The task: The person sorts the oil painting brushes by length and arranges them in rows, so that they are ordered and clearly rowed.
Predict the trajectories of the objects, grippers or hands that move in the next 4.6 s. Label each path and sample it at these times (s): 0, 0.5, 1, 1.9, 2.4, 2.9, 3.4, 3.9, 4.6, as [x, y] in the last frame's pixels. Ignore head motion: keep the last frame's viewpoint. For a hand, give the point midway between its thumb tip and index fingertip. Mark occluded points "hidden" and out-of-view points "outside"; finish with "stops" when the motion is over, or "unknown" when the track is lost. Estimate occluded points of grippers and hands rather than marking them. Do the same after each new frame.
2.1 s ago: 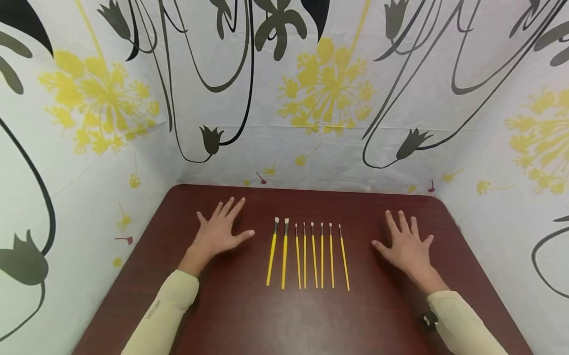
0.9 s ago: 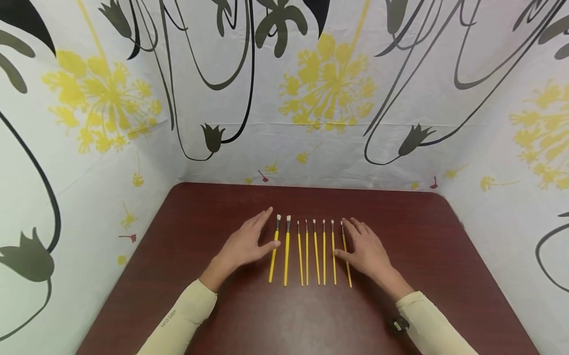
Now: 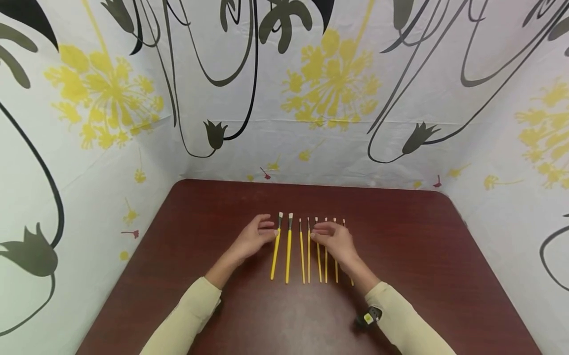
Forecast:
thick yellow paintbrush: [276, 246] [276, 246] [276, 246] [277, 245] [277, 245] [277, 245] [275, 244] [274, 241] [278, 220]
thick yellow paintbrush: [289, 248] [289, 248] [289, 248] [288, 247] [288, 247] [288, 246] [290, 245] [294, 239] [291, 220]
left hand: [278, 224] [276, 232] [277, 233] [281, 233] [283, 235] [282, 237] [280, 237] [280, 233] [285, 214]
right hand: [318, 231] [310, 236] [300, 239] [294, 244] [290, 245] [291, 244] [294, 242] [298, 235] [295, 217]

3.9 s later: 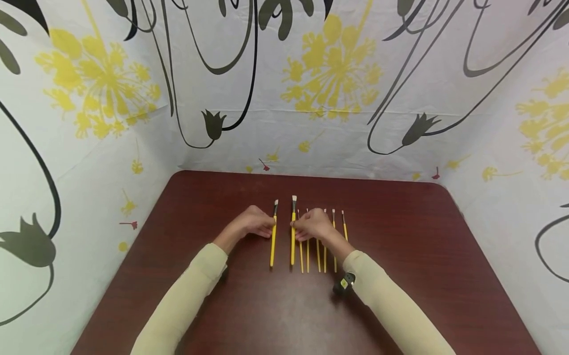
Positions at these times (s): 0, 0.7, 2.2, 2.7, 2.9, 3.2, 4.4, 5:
thick yellow paintbrush: [274, 233] [277, 212] [276, 196] stops
thick yellow paintbrush: [293, 231] [290, 212] [288, 198] stops
left hand: [279, 225] [284, 206] [281, 188] stops
right hand: [297, 227] [295, 209] [291, 196] stops

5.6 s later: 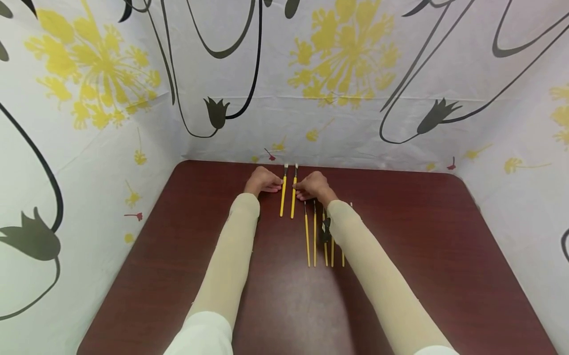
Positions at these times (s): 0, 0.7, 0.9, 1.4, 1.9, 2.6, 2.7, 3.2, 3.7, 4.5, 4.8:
left hand: [286, 181] [286, 181] [287, 181] [286, 179] [284, 175] [298, 187] [300, 192] [308, 215] [313, 227] stops
right hand: [300, 188] [301, 188] [302, 187] [302, 187] [305, 180] [319, 198] [320, 202] [324, 217] [320, 226] [320, 233] [319, 234]

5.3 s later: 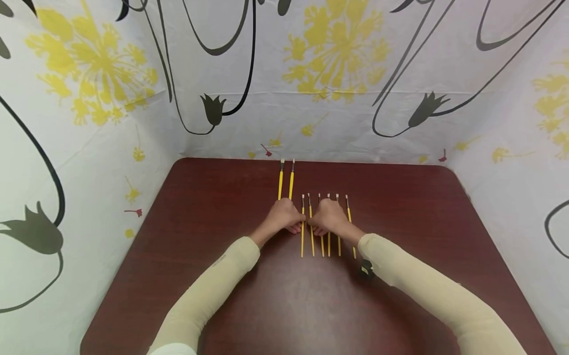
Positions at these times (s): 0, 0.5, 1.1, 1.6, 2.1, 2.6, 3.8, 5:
thin yellow paintbrush: [302, 226] [301, 227] [299, 226] [291, 227] [279, 237] [270, 244] stops
thin yellow paintbrush: [311, 225] [309, 224] [308, 222] [305, 226] [296, 235] [290, 245] stops
left hand: [308, 222] [308, 223] [307, 220] [299, 219] [287, 229] [279, 235] [275, 239] [277, 240]
right hand: [315, 226] [314, 225] [313, 221] [310, 225] [301, 235] [296, 241] [293, 245] [294, 247]

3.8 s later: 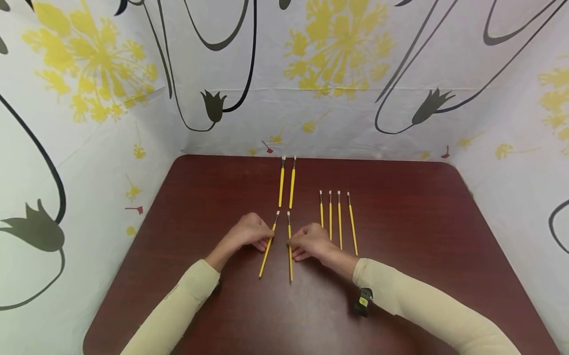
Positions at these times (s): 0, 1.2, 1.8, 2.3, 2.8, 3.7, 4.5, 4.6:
thin yellow paintbrush: [269, 244] [273, 246] [275, 245] [278, 243] [281, 249] stops
left hand: [277, 237] [278, 238] [279, 238] [280, 237] [277, 228] [291, 201] [323, 207] [325, 208]
right hand: [294, 243] [295, 245] [294, 244] [294, 244] [295, 241] [337, 216] stops

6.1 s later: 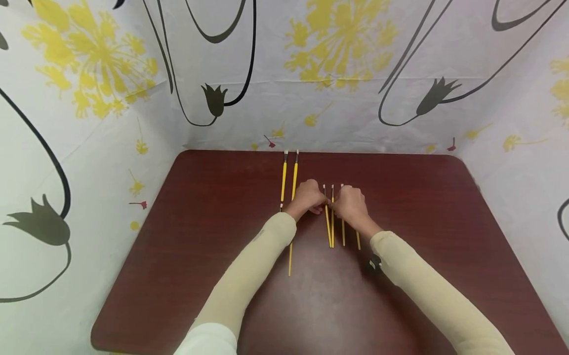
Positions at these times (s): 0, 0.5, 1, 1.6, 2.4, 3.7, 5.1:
thin yellow paintbrush: [327, 216] [323, 215] [323, 215] [317, 220] [305, 235] [306, 238] [306, 242]
thin yellow paintbrush: [333, 216] [333, 215] [333, 216] [331, 221] [320, 240] stops
left hand: [332, 203] [329, 202] [329, 202] [324, 205] [313, 220] [313, 225] [311, 229]
right hand: [338, 208] [340, 208] [336, 209] [335, 208] [325, 226] [323, 228] [322, 231]

